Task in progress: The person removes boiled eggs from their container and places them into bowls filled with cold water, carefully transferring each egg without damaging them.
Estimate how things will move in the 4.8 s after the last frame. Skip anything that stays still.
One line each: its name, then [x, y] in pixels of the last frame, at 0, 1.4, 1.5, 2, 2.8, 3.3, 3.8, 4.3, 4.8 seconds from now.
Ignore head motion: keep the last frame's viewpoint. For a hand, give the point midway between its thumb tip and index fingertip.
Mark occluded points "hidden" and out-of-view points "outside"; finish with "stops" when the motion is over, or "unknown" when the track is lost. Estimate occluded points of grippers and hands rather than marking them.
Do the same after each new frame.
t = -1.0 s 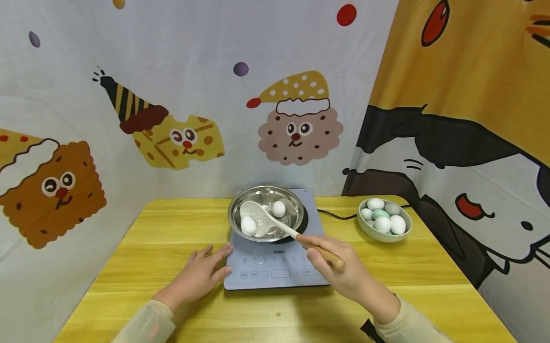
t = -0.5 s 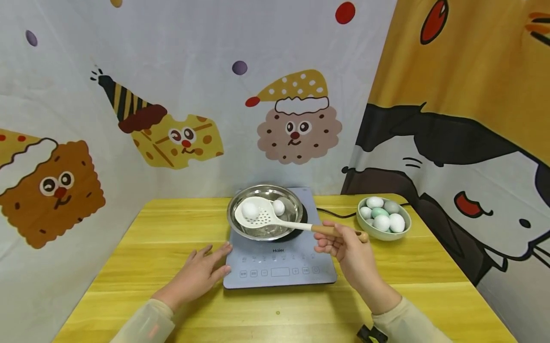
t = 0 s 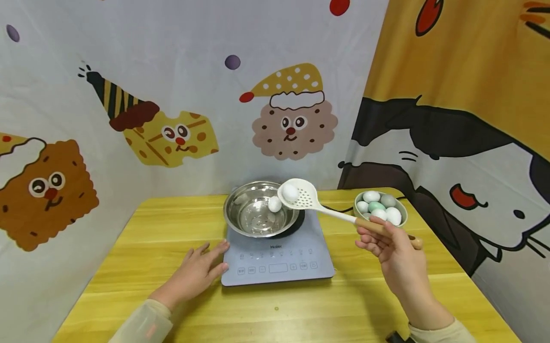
white slotted spoon with wooden handle: [341, 216] [388, 237] [387, 238] [360, 212] [308, 210] [302, 212] [298, 213] [289, 220] [283, 227]
white egg: [290, 192] [365, 206] stops
white egg: [274, 204] [274, 204] [274, 204] [274, 204] [274, 204] [274, 204] [266, 210] [254, 218] [244, 224]
right hand: [378, 218] [438, 265] [436, 266] [398, 228] [319, 232] [313, 237] [311, 239] [308, 248] [305, 247]

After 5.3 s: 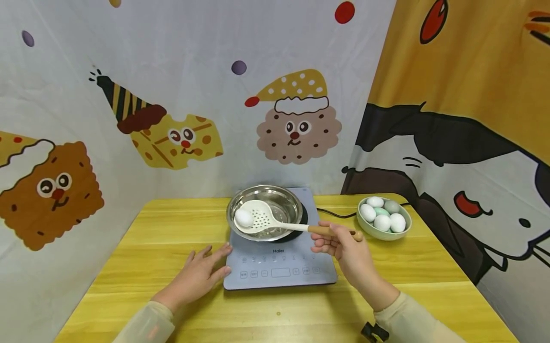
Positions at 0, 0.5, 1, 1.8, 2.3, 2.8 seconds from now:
white slotted spoon with wooden handle: [292, 227] [324, 209] [435, 216] [452, 223] [446, 220] hidden
white egg: [244, 218] [270, 193] [378, 187] [379, 204] stops
right hand: [326, 223] [365, 209] [484, 221] [485, 237] [491, 232] unknown

